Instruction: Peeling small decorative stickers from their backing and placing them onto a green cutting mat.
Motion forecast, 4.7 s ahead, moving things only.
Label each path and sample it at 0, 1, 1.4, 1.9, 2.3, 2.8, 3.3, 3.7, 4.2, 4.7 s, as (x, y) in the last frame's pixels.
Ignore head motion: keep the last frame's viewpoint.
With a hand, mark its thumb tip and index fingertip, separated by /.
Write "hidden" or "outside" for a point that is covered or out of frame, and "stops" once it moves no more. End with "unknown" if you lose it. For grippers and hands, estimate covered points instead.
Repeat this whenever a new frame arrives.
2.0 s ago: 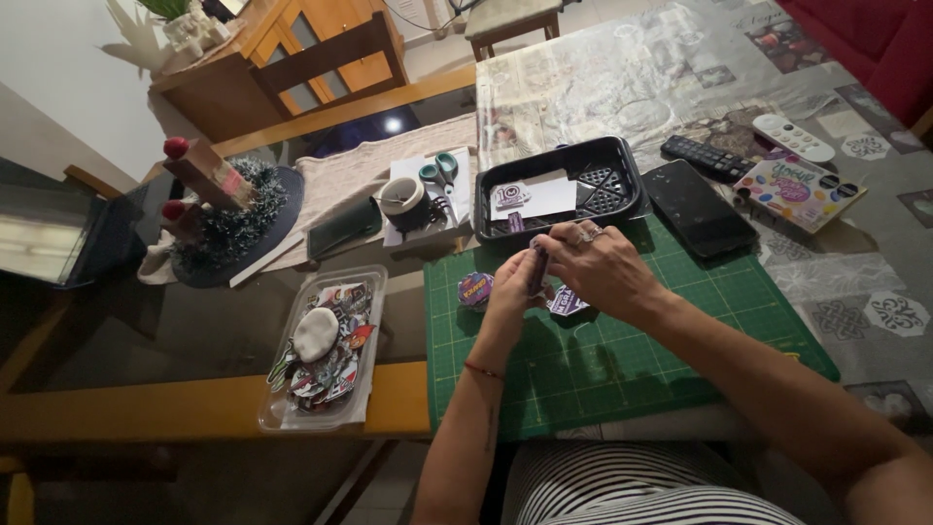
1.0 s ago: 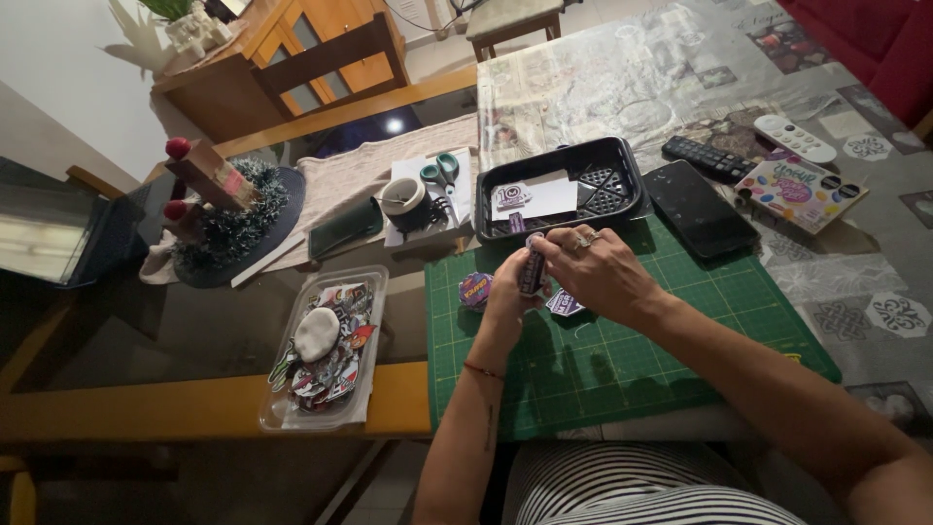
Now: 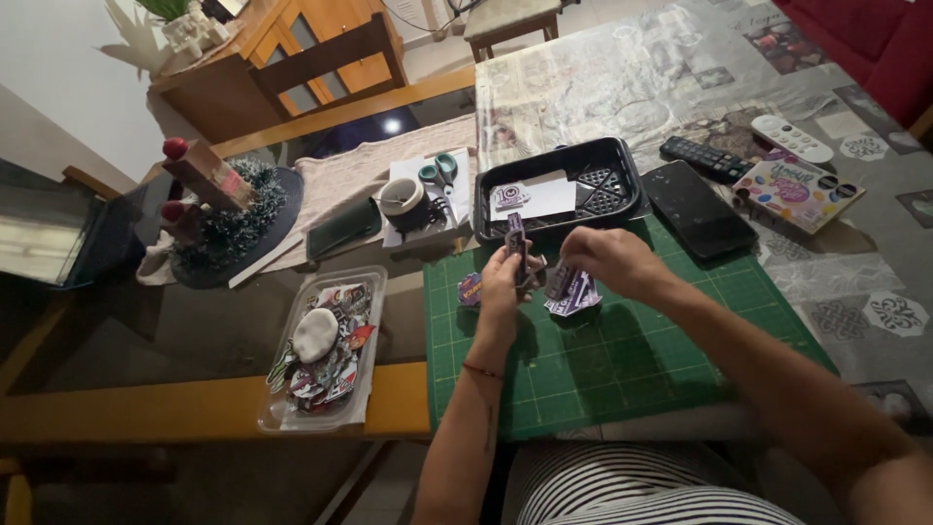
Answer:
stack of purple stickers: (519, 262) (536, 274) (534, 270) (540, 271) stops
purple and white sticker: (558, 280) (566, 302) stops
left hand: (517, 255)/(528, 245) (544, 264)/(553, 258) (532, 252)/(549, 258) (541, 256)/(554, 256) stops
right hand: (566, 266)/(563, 255) (549, 266)/(533, 246) (548, 270)/(534, 255) (548, 270)/(543, 250) (545, 266)/(542, 245) stops

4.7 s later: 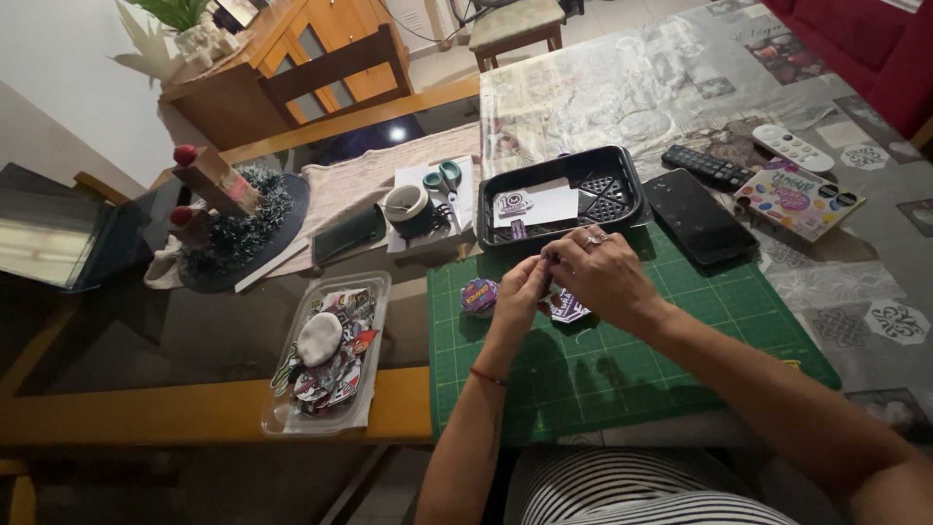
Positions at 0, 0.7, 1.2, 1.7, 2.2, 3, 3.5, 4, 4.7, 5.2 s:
stack of purple stickers: (547, 276) (548, 275) (542, 270) (538, 270) (547, 276) (515, 263) (527, 264) (538, 270) stops
purple and white sticker: hidden hidden hidden hidden hidden (562, 285) (568, 299) stops
left hand: (543, 262)/(559, 260) (547, 262)/(563, 260) (538, 259)/(555, 257) (532, 257)/(551, 255) (542, 257)/(562, 262) (510, 252)/(519, 246) (524, 251)/(538, 251) (539, 257)/(552, 261) (545, 260)/(557, 260) (551, 264)/(556, 262)
right hand: (550, 266)/(547, 247) (559, 261)/(554, 245) (553, 261)/(545, 242) (549, 267)/(539, 247) (557, 261)/(549, 247) (567, 261)/(559, 259) (576, 276)/(570, 270) (556, 262)/(542, 241) (552, 264)/(543, 247) (556, 260)/(550, 244)

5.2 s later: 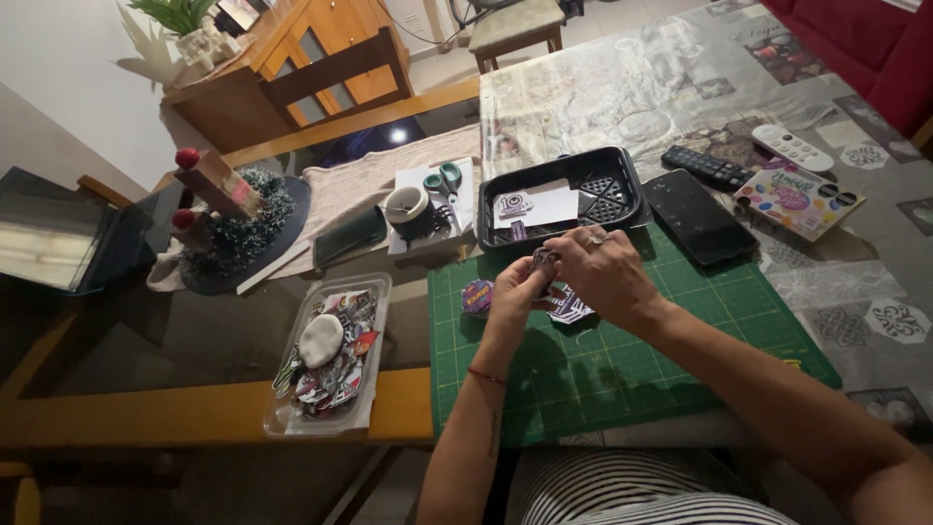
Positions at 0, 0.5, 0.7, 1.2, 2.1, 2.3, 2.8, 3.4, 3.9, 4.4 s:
stack of purple stickers: (542, 271) (545, 275) (545, 276) (540, 276) (540, 278) (539, 278) (539, 277) (522, 268) (529, 267) (538, 271)
purple and white sticker: hidden hidden hidden hidden hidden hidden hidden (562, 261) (569, 301) (569, 301)
left hand: (551, 264)/(556, 263) (550, 262)/(559, 262) (549, 260)/(560, 261) (536, 258)/(550, 265) (536, 261)/(549, 268) (536, 261)/(549, 270) (541, 263)/(549, 261) (518, 258)/(529, 251) (529, 259)/(538, 251) (543, 265)/(545, 248)
right hand: (556, 261)/(550, 245) (560, 256)/(555, 242) (560, 257)/(555, 247) (559, 261)/(553, 250) (557, 264)/(554, 252) (554, 269)/(557, 257) (549, 273)/(561, 270) (574, 246)/(572, 232) (573, 259)/(578, 246) (555, 264)/(547, 247)

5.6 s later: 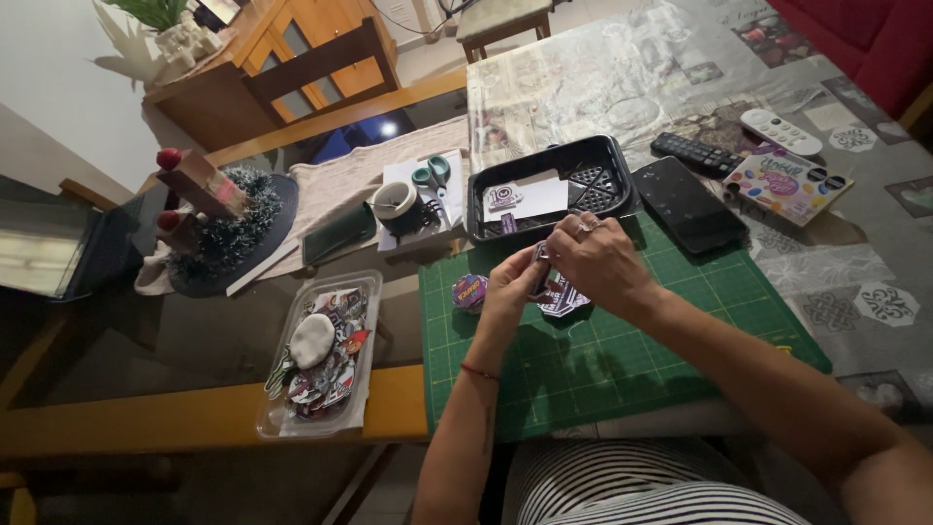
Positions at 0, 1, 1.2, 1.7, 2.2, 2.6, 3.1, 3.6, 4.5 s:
stack of purple stickers: (538, 268) (517, 264) (506, 262) (526, 262) (535, 269) (538, 269) (539, 269) (539, 271) (515, 265)
purple and white sticker: hidden (535, 274) (556, 286) (559, 297) (559, 297) (559, 297) (559, 297) (559, 297) hidden
left hand: (545, 260)/(550, 243) (517, 257)/(528, 245) (503, 256)/(513, 243) (523, 251)/(533, 242) (543, 263)/(545, 245) (541, 262)/(541, 241) (544, 263)/(542, 240) (542, 261)/(545, 244) (512, 255)/(520, 244)
right hand: (547, 255)/(554, 244) (548, 258)/(549, 251) (560, 271)/(556, 255) (558, 247)/(548, 228) (540, 264)/(537, 254) (543, 256)/(542, 246) (546, 259)/(545, 242) (546, 260)/(557, 251) (564, 285)/(567, 272)

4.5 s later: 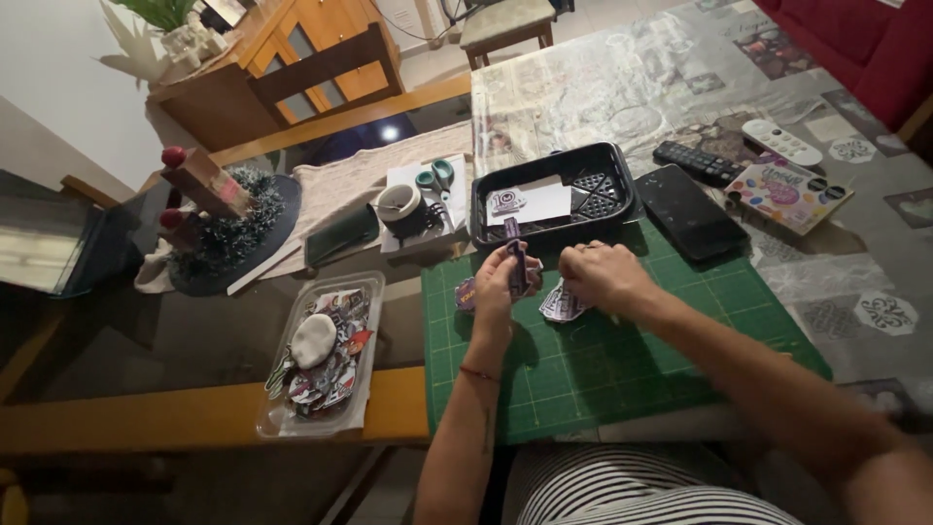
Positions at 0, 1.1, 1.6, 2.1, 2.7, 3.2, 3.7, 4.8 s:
stack of purple stickers: (518, 267) (544, 271) (542, 273) (544, 271) (542, 274) (526, 272) (524, 265) (541, 272)
purple and white sticker: hidden hidden hidden hidden hidden (541, 271) (568, 297) (571, 302)
left hand: (515, 257)/(523, 246) (544, 265)/(553, 250) (545, 262)/(547, 240) (547, 264)/(547, 237) (540, 259)/(549, 245) (526, 261)/(531, 246) (517, 255)/(528, 244) (539, 262)/(546, 246)
right hand: (566, 288)/(570, 275) (565, 248)/(567, 237) (546, 266)/(543, 255) (553, 261)/(548, 248) (557, 258)/(560, 252) (551, 258)/(559, 257) (569, 287)/(572, 274) (554, 258)/(551, 253)

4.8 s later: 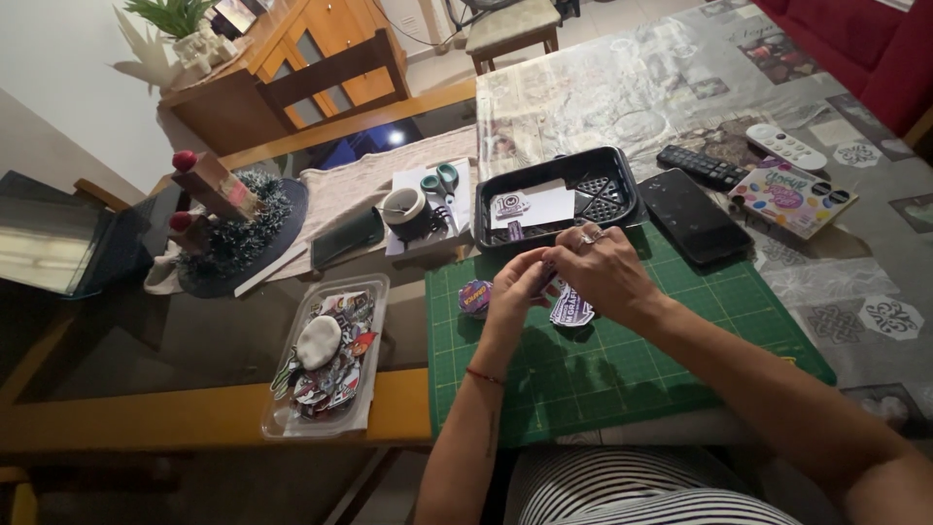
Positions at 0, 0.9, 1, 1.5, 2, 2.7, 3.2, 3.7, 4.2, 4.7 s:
stack of purple stickers: (542, 277) (540, 280) (539, 279) (538, 277) (523, 267) (541, 269) (545, 270) (546, 273) (547, 274) (534, 257)
purple and white sticker: hidden hidden hidden (558, 274) (562, 293) (569, 303) (569, 303) (569, 303) (569, 303) hidden
purple and white sticker: hidden hidden hidden hidden hidden hidden hidden hidden (560, 252) (571, 302)
left hand: (541, 267)/(548, 251) (539, 266)/(544, 247) (538, 264)/(545, 248) (534, 260)/(549, 248) (518, 271)/(524, 245) (541, 268)/(539, 245) (542, 268)/(545, 248) (545, 270)/(549, 250) (545, 267)/(552, 253) (527, 259)/(522, 243)
right hand: (555, 263)/(552, 258) (555, 263)/(560, 262) (555, 260)/(558, 257) (560, 259)/(561, 253) (564, 276)/(559, 268) (556, 256)/(546, 243) (561, 256)/(549, 247) (558, 255)/(563, 254) (569, 242)/(571, 237) (573, 289)/(572, 280)

